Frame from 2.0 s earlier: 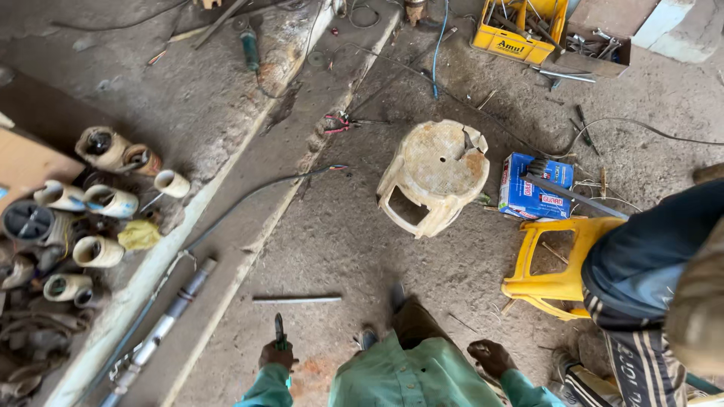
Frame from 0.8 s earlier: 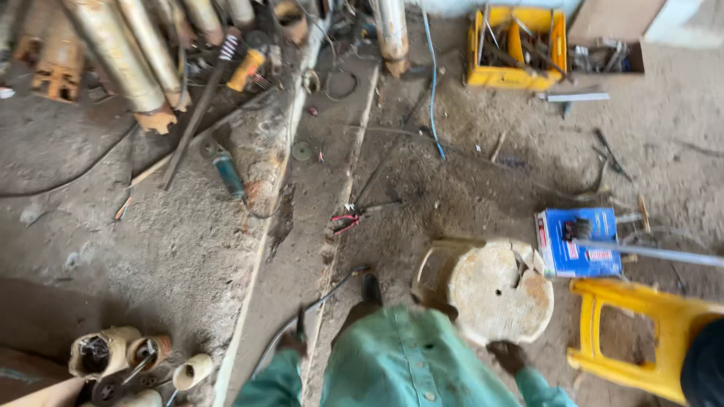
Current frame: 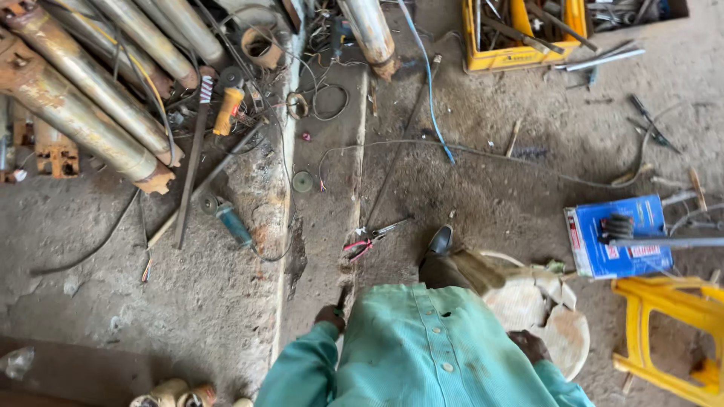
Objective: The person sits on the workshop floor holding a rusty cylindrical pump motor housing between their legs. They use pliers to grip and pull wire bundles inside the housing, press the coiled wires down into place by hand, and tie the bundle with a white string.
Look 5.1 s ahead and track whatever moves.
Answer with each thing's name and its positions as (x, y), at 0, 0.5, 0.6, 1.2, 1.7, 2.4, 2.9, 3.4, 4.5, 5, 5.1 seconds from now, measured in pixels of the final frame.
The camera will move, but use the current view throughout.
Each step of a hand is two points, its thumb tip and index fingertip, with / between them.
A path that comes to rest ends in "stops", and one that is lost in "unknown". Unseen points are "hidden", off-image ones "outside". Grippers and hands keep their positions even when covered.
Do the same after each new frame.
green-handled pliers: (342, 303) (359, 228) (359, 224) (357, 141) (360, 124) (400, 98) (379, 113) (385, 90) (483, 67) (555, 41) (573, 27)
left hand: (350, 309)/(347, 305) (365, 236)/(360, 228) (365, 233)/(360, 224) (366, 142)/(356, 141) (369, 125)/(359, 124) (414, 96)/(402, 95) (389, 114)/(378, 116) (393, 91)/(379, 90) (497, 80)/(485, 66) (570, 54)/(559, 50) (584, 40)/(569, 39)
right hand: (493, 321)/(496, 320) (539, 218)/(540, 216) (532, 232)/(533, 232) (519, 166)/(521, 168) (514, 186)/(516, 193) (582, 99)/(581, 107) (532, 158)/(531, 168) (507, 173)/(506, 179) (588, 201)/(578, 210) (628, 185)/(613, 200) (658, 168)/(645, 184)

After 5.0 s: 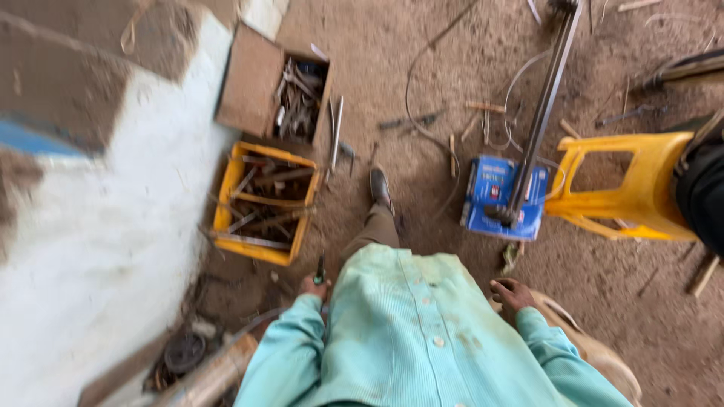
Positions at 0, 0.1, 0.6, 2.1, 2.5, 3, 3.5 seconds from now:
green-handled pliers: (320, 272) (313, 249) (303, 155) outside outside outside outside
left hand: (339, 268)/(328, 262) (331, 249)/(321, 249) (319, 153)/(310, 163) outside outside outside outside
right hand: (483, 272)/(487, 272) (478, 244)/(484, 243) (466, 169)/(472, 172) outside outside outside outside

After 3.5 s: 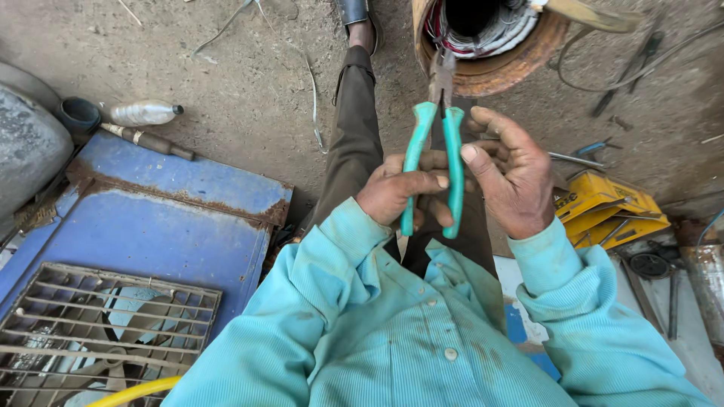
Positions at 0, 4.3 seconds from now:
rusty cylindrical motor housing: (489, 40) (509, 5)
right hand: (469, 154)/(480, 113) (484, 52)/(494, 33)

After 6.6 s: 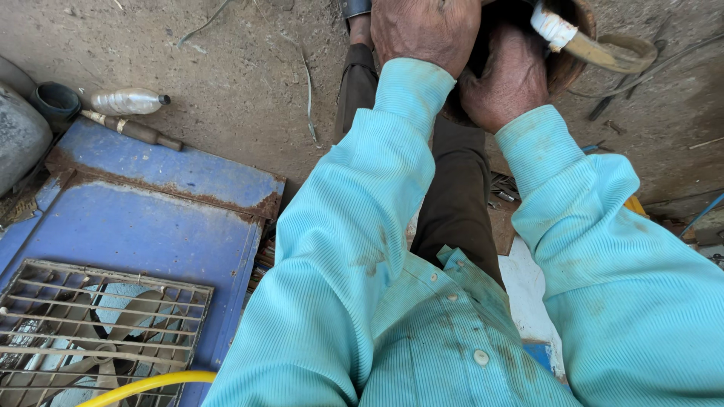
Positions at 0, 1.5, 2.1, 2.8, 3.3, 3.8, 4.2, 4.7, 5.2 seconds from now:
green-handled pliers: hidden outside (392, 60) (472, 160) (469, 157) (467, 158) (464, 159) (459, 158) (453, 165)
rusty cylindrical motor housing: (526, 40) (526, 31) (505, 33) (505, 33) (505, 33) (505, 33) (505, 33) (495, 43) (495, 37)
left hand: outside outside (430, 96)/(423, 83) (493, 195)/(511, 192) (492, 194)/(508, 191) (477, 200)/(501, 195) (476, 196)/(499, 190) (471, 194)/(497, 188) (452, 219)/(453, 208)
right hand: (454, 68)/(484, 27) (462, 68)/(478, 51) (498, 140)/(503, 114) (500, 186)/(503, 153) (493, 183)/(498, 152) (488, 186)/(495, 153) (500, 176)/(507, 149) outside outside

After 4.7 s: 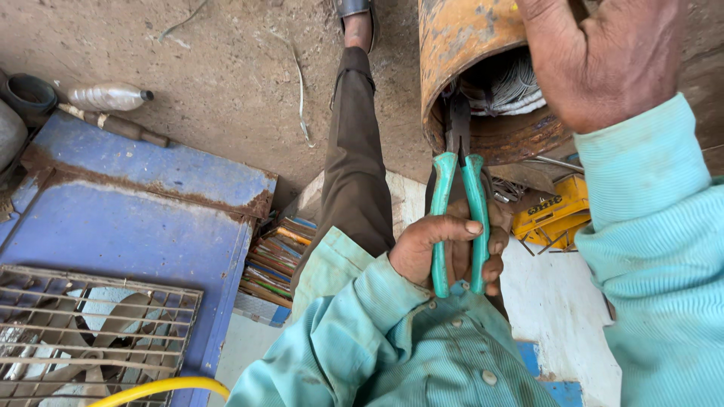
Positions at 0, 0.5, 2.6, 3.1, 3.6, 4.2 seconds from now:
green-handled pliers: (458, 190) (451, 190) (459, 158) (381, 188) (393, 126) (413, 22)
rusty cylindrical motor housing: (503, 79) (504, 74) (509, 55) (520, 69) (530, 82) (515, 69)
left hand: (470, 231)/(497, 224) (449, 248)/(450, 234) (475, 222)/(473, 213) (395, 221)/(394, 203) unknown
right hand: (551, 9)/outside outside outside unknown

